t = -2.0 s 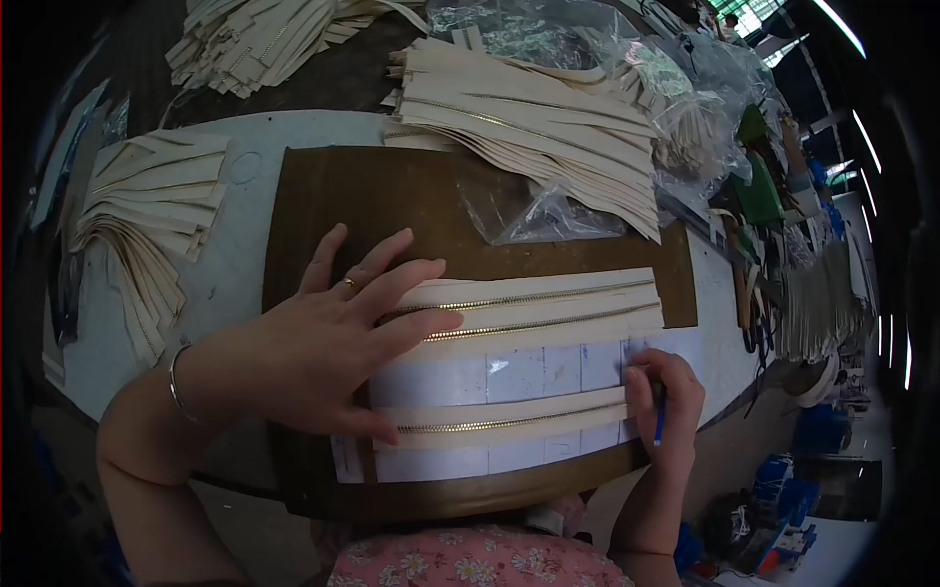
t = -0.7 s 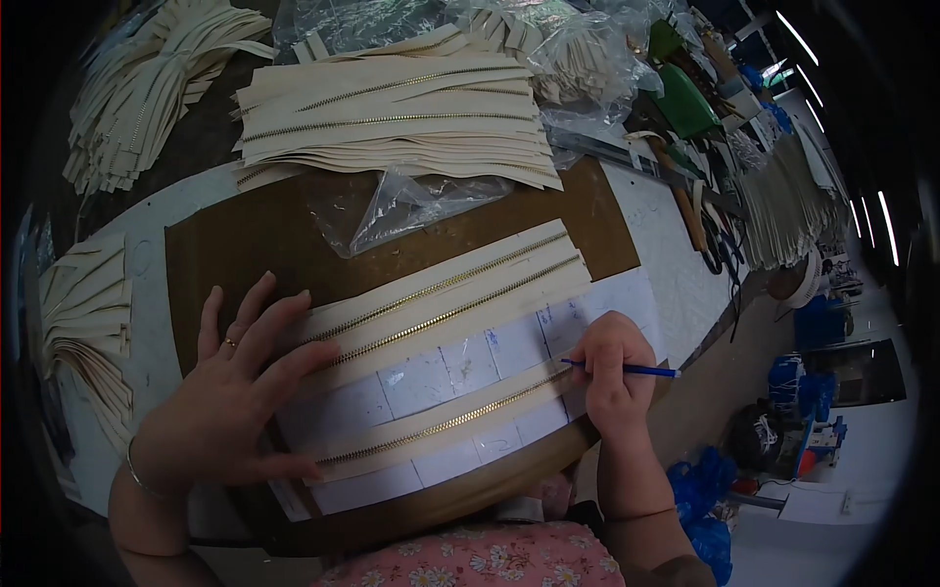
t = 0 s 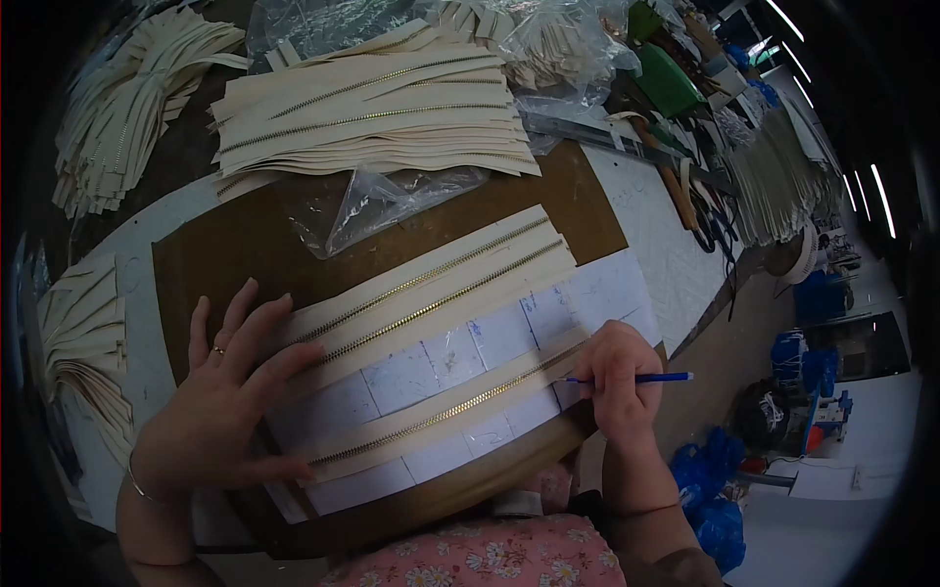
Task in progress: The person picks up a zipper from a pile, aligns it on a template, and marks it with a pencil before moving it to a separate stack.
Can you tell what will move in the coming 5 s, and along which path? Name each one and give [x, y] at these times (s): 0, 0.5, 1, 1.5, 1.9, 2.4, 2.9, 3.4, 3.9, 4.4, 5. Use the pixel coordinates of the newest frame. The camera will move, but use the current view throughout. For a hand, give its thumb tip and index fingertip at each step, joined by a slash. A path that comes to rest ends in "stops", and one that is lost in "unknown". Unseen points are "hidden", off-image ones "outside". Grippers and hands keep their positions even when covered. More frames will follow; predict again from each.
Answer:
blue pen: [636, 379] [624, 381] [641, 394] [616, 354] [583, 247] [602, 245] [596, 240] [591, 221] [594, 215] [591, 213] [583, 227]
cream zipper with gold teeth: [458, 408] [460, 408] [463, 400] [437, 358] [441, 348] [452, 353] [436, 388] [471, 380] [146, 351] hidden hidden
small bunch of cream zippers: [429, 291] [429, 291] [429, 291] [438, 290] [442, 286] [452, 278] [425, 293] [456, 282] [155, 293] [90, 314] [88, 327]
right hand: [619, 345]/[600, 383] [585, 347]/[578, 377] [598, 356]/[583, 374] [578, 313]/[576, 298] [534, 221]/[536, 214] [553, 211]/[558, 220] [544, 208]/[553, 216] [547, 201]/[549, 207] [547, 196]/[552, 203] [547, 194]/[551, 202] [547, 203]/[547, 204]

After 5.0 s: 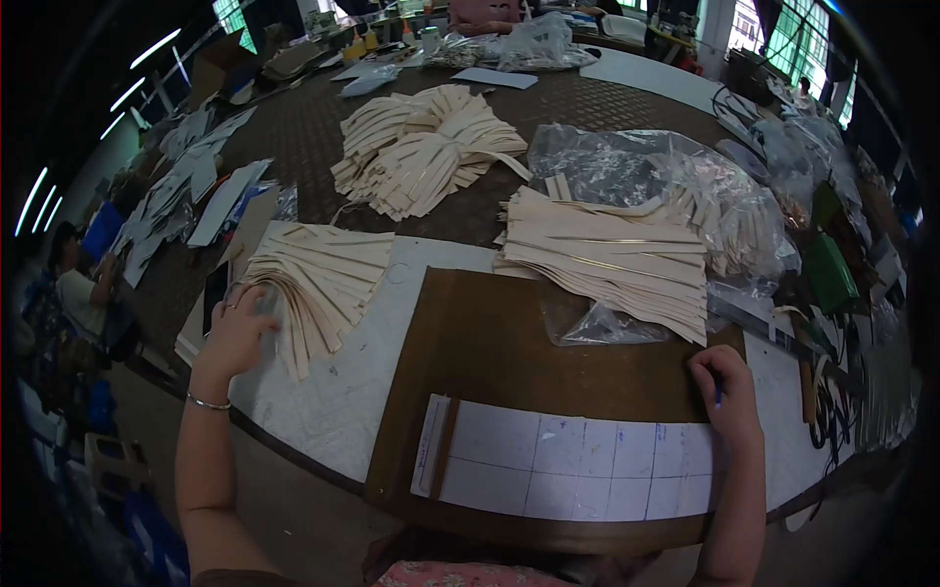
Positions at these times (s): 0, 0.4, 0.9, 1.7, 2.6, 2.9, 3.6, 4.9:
blue pen: [718, 390] [715, 392] [719, 390] [707, 393] [645, 419] [631, 516] [620, 533] [603, 524]
large bunch of cream zippers: hidden [626, 248] [642, 264] [611, 342] [587, 348] [594, 356] stops
cream zipper with gold teeth: hidden hidden hidden hidden [574, 361] [567, 446] [584, 484] [558, 475]
left hand: [259, 339]/[270, 325] [484, 300]/[506, 239] [578, 273]/[613, 227] [582, 398]/[629, 353] [356, 516]/[335, 498] [248, 530]/[237, 521] [338, 498]/[335, 489] [449, 431]/[474, 420]
right hand: [701, 367]/[701, 367] [695, 370]/[697, 366] [701, 366]/[703, 362] [695, 355]/[702, 342] [624, 392]/[633, 373] [597, 474]/[597, 454] [612, 504]/[603, 473] [594, 487]/[591, 470]

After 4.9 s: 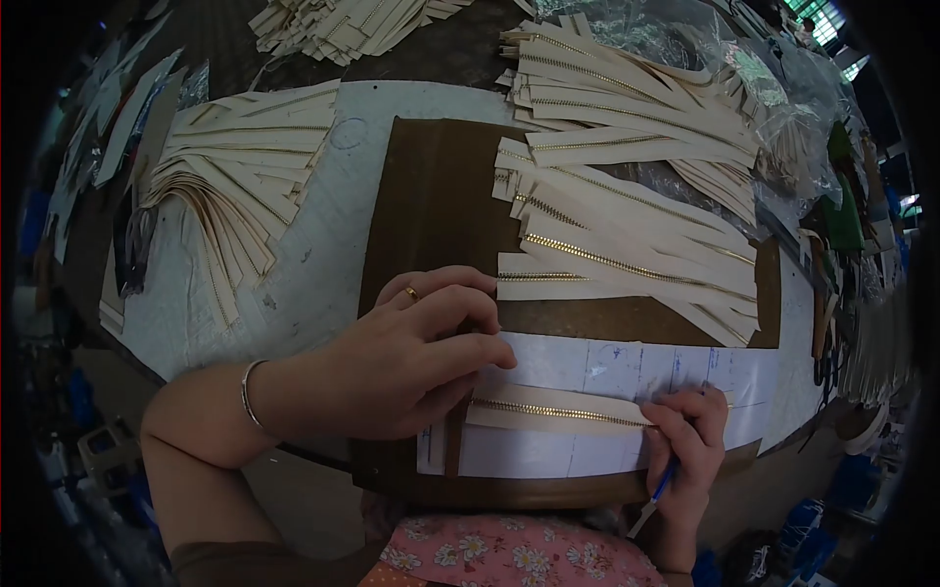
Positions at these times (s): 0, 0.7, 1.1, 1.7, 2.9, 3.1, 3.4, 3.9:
blue pen: [662, 481] [660, 470] [634, 469] [769, 464] [770, 426] [771, 423] [773, 417] [765, 407]
cream zipper with gold teeth: [602, 415] [602, 418] [615, 417] [646, 412] [603, 413] [610, 414] [616, 415] [629, 414]
left hand: [460, 378]/[504, 366] [469, 416]/[510, 352] [468, 419]/[507, 358] [467, 413]/[493, 342] [435, 429]/[461, 426] [429, 433]/[457, 430] [419, 426]/[458, 436] [429, 425]/[472, 424]
right hand: [646, 430]/[647, 412] [642, 428]/[644, 406] [616, 438]/[611, 416] [781, 419]/[759, 399] [773, 391]/[741, 401] [775, 388]/[744, 399] [779, 386]/[748, 393] [762, 370]/[753, 367]

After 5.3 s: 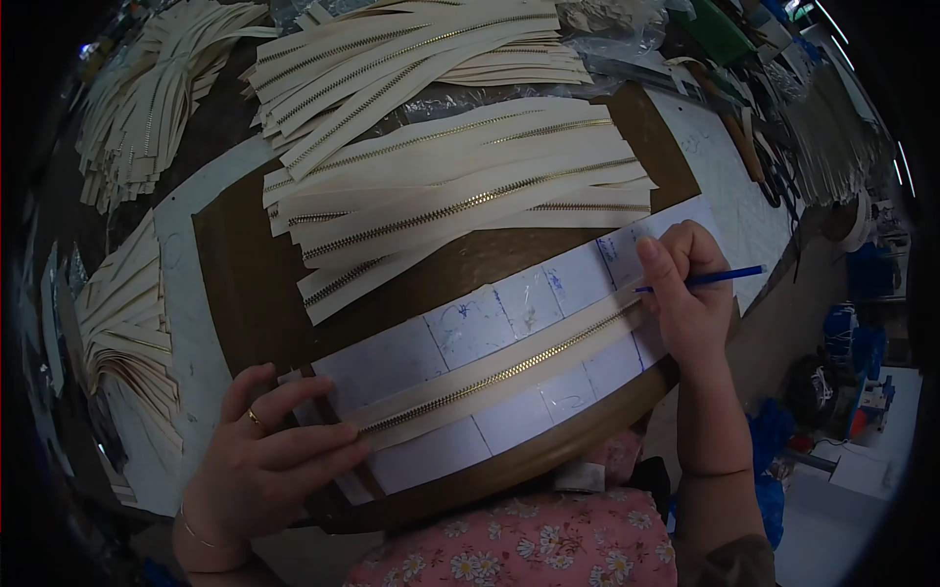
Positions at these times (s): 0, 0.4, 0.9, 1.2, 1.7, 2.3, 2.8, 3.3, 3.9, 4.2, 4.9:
blue pen: [702, 279] [697, 290] [695, 292] [702, 295] [696, 298] [694, 301] [649, 360] [535, 259] [576, 454] [550, 460] [635, 389]
cream zipper with gold teeth: [507, 373] [504, 373] [504, 371] [509, 370] [506, 369] [506, 370] [498, 314] [474, 294] [494, 281] stops
cream zipper with gold teeth: [473, 201] [473, 201] [473, 201] [473, 201] [473, 201] [473, 201] [473, 201] [484, 202] [541, 382] [518, 389] [521, 386]
right hand: [641, 240]/[673, 279] [624, 255]/[669, 292] [621, 256]/[666, 294] [628, 258]/[673, 299] [613, 274]/[667, 307] [615, 284]/[670, 308] [612, 305]/[607, 281] [473, 205]/[476, 184] [510, 401]/[494, 381] [487, 408]/[466, 386] [554, 338]/[559, 326]

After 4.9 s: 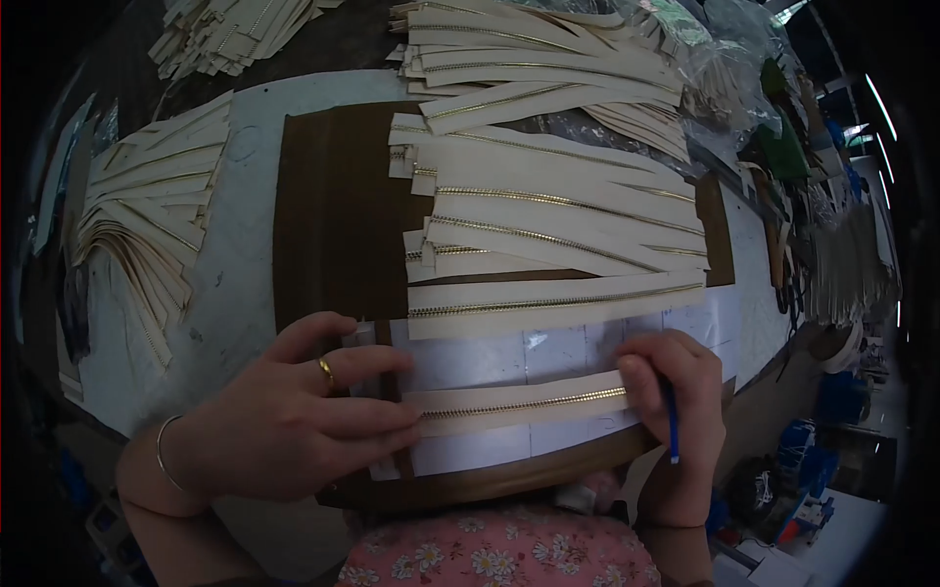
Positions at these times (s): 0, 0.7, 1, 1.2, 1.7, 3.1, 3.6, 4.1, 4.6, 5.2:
blue pen: [673, 421] [746, 409] [738, 364] [734, 367] [725, 372] [727, 411] [692, 414] [600, 284] [617, 297] [587, 465]
cream zipper with gold teeth: [558, 401] [557, 398] [551, 397] [554, 395] [549, 394] [550, 389] [554, 387] [549, 317] [548, 315] [555, 311]
cream zipper with gold teeth: [566, 203] [566, 203] [566, 203] [566, 203] [566, 203] [566, 203] [566, 203] [564, 211] [571, 233] [550, 399]
left hand: [375, 454]/[403, 442] [364, 440]/[401, 439] [363, 441]/[401, 438] [358, 440]/[395, 439] [356, 436]/[396, 436] [351, 428]/[398, 435] [411, 430]/[437, 415] [388, 364]/[424, 346] [382, 366]/[409, 349] [386, 391]/[429, 378]
right hand: [617, 364]/[625, 355] [732, 338]/[720, 344] [727, 328]/[693, 362] [727, 332]/[690, 357] [694, 328]/[684, 346] [697, 369]/[688, 373] [677, 367]/[686, 353] [578, 250]/[593, 228] [570, 249]/[593, 227] [522, 418]/[530, 393]

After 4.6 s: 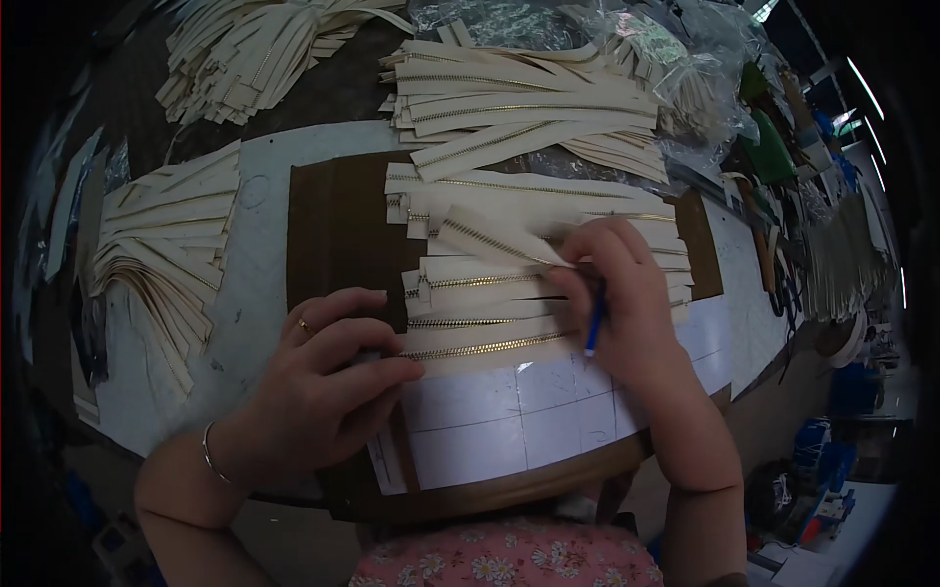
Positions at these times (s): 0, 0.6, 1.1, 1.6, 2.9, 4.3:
blue pen: [595, 318] [576, 472] [573, 479] [693, 393] [717, 385] [713, 437]
cream zipper with gold teeth: [558, 261] [546, 417] [547, 429] [548, 424] [553, 417] [554, 416]
left hand: [388, 390]/[410, 374] [392, 412]/[428, 398] [422, 442]/[439, 376] [416, 443]/[432, 378] [410, 440]/[416, 365] [414, 448]/[400, 405]
right hand: [549, 279]/[568, 257] [515, 432]/[520, 409] [517, 439]/[522, 410] [661, 349]/[670, 338] [709, 352]/[679, 380] [703, 380]/[696, 375]

